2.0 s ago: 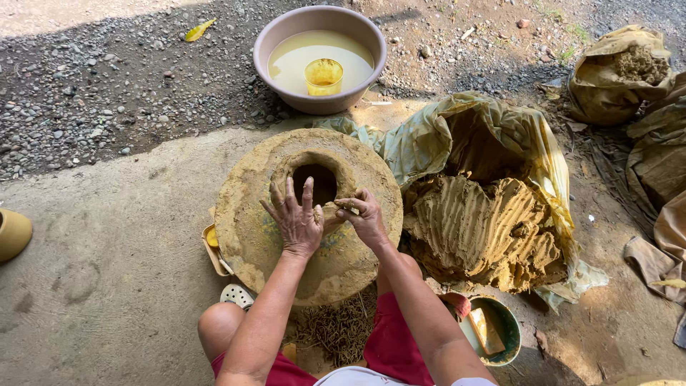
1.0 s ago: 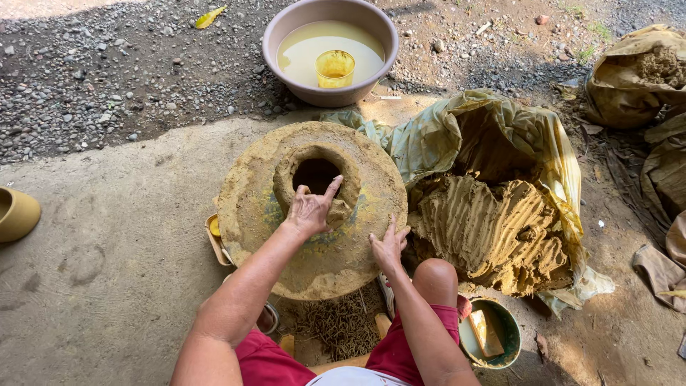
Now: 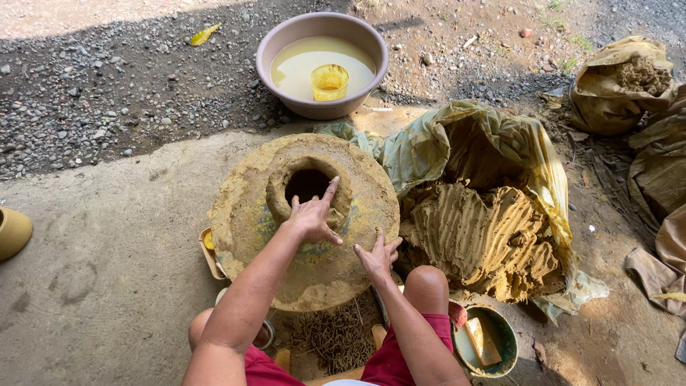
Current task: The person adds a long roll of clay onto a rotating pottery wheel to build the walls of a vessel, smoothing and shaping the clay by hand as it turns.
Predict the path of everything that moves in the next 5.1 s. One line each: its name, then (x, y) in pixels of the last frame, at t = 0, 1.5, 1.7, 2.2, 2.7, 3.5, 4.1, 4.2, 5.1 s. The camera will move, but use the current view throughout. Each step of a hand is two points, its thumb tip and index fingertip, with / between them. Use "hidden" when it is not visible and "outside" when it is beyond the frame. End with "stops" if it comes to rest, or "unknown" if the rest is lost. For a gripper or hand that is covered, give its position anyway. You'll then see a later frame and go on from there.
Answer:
left hand: (338, 240)/(330, 174) (337, 213)/(320, 184) (332, 222)/(310, 206) (323, 198)/(317, 204) (318, 216)/(302, 202) (334, 197)/(312, 180) (293, 209)/(303, 199) (298, 209)/(304, 203) (310, 204)/(299, 190)
right hand: (354, 248)/(382, 226) (361, 200)/(357, 187) (354, 191)/(354, 182) (340, 236)/(336, 221) (353, 217)/(355, 204) (281, 285)/(279, 284) (340, 200)/(343, 185) (343, 214)/(346, 199) (318, 246)/(318, 262)

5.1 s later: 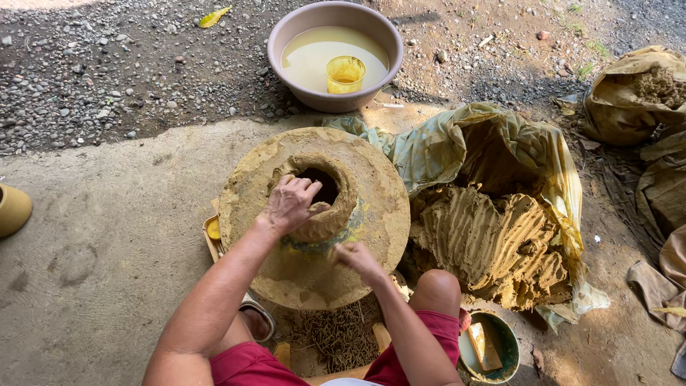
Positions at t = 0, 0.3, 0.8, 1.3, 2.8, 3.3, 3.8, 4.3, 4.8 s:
wet clay vessel: (314, 197) (313, 196) (319, 201) (322, 194) (320, 196) (319, 193) (326, 202) stops
left hand: (327, 202)/(317, 186) (320, 218)/(311, 212) (330, 227)/(320, 202) (323, 216)/(319, 218) (287, 180)/(280, 164) (291, 176)/(277, 160) (283, 207)/(253, 185) (336, 232)/(287, 219) (307, 237)/(269, 214)
right hand: (331, 245)/(330, 260) (367, 202)/(361, 183) (365, 229)/(371, 201) (338, 250)/(350, 233) (416, 239)/(428, 229) (560, 234)/(557, 225) (409, 212)/(408, 198) (315, 221)/(309, 216) (310, 196)/(305, 187)

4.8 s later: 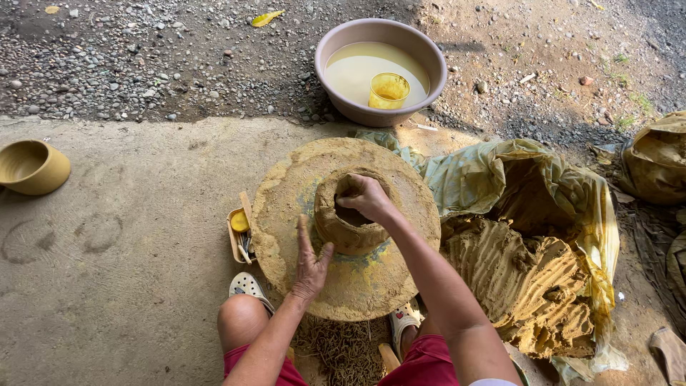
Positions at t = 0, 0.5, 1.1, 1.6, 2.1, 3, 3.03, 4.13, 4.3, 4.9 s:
wet clay vessel: (356, 210) (355, 208) (355, 212) (359, 210) (355, 208) (352, 212) (352, 211) (346, 217) stops
left hand: (333, 244)/(298, 216) (321, 240)/(289, 223) (318, 241)/(290, 225) (305, 239)/(281, 226) (312, 205)/(306, 189) (309, 199)/(306, 188) (304, 197)/(306, 186) (358, 187)/(365, 173) (357, 190)/(378, 149) (352, 189)/(367, 149)
right hand: (340, 205)/(337, 195) (318, 197)/(325, 194) (344, 209)/(345, 207) (315, 229)/(319, 224) (451, 241)/(454, 241) (435, 219)/(441, 218) (430, 215)/(435, 212) (387, 215)/(389, 200) (380, 222)/(389, 206) (407, 198)/(401, 187)

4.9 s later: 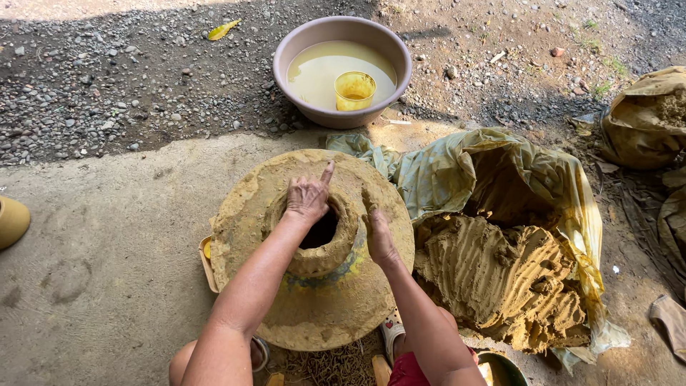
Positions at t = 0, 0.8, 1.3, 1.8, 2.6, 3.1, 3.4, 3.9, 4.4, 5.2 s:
left hand: (319, 203)/(329, 160) (322, 179)/(337, 154) (316, 182)/(338, 157) (321, 196)/(333, 155) (322, 185)/(344, 159) (323, 195)/(332, 150) (327, 178)/(342, 159) (327, 198)/(338, 151) (335, 178)/(356, 155) (338, 181)/(357, 158)
right hand: (375, 207)/(371, 195) (351, 235)/(365, 224) (351, 230)/(357, 216) (356, 220)/(359, 212) (356, 225)/(355, 215) (359, 213)/(362, 211) (356, 227)/(365, 223) (360, 220)/(354, 210) (366, 217)/(372, 205) (368, 221)/(369, 209)

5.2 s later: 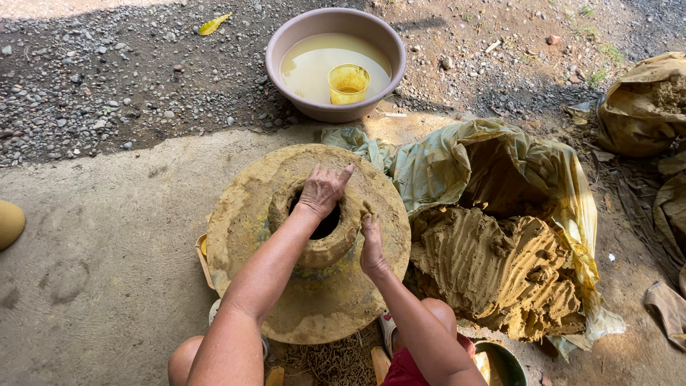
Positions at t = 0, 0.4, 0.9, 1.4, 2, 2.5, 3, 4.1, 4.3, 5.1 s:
wet clay vessel: (314, 222) (314, 222) (315, 228) (314, 228) (312, 229) (307, 229) (306, 230) (301, 219) stops
left hand: (337, 176)/(356, 154) (331, 182)/(344, 153) (330, 200)/(342, 151) (330, 186)/(349, 165) (322, 190)/(340, 163) (321, 202)/(330, 157) (324, 200)/(335, 163) (234, 329)/(227, 262) (233, 342)/(232, 283) (317, 339)/(273, 287)
right hand: (367, 217)/(369, 204) (361, 216)/(356, 206) (369, 209)/(361, 200) (366, 221)/(360, 211) (357, 223)/(352, 215) (364, 212)/(364, 203) (365, 214)/(363, 203) outside outside (358, 383)/(355, 372)

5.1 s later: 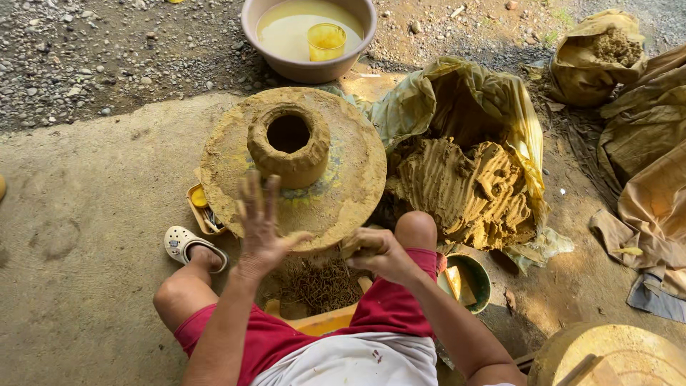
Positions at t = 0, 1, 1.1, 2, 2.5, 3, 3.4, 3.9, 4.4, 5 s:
round clay-covered pottery wheel: (293, 169) (297, 183) (298, 185) (295, 185) (295, 182) (297, 186) (301, 184) (300, 176) (295, 173) (295, 180)
wet clay vessel: (288, 144) (291, 154) (293, 156) (301, 158) (302, 152) (299, 155) (297, 153) (298, 153) (303, 158) (303, 158)
left hand: (311, 239)/(272, 184) (231, 205)/(204, 217) (239, 219)/(208, 240) (197, 204)/(204, 206) (232, 217)/(202, 234) (218, 212)/(203, 226) (296, 259)/(299, 285) (339, 286)/(330, 277) (224, 223)/(214, 214) (246, 238)/(226, 241)
right hand: (347, 260)/(345, 253) (330, 144)/(332, 139) (331, 145)/(333, 140) (340, 143)/(341, 139) (340, 143)/(342, 138) (338, 146)/(341, 140) (336, 147)/(338, 142) (338, 164)/(337, 160) (513, 129)/(512, 124) (448, 155)/(445, 151)

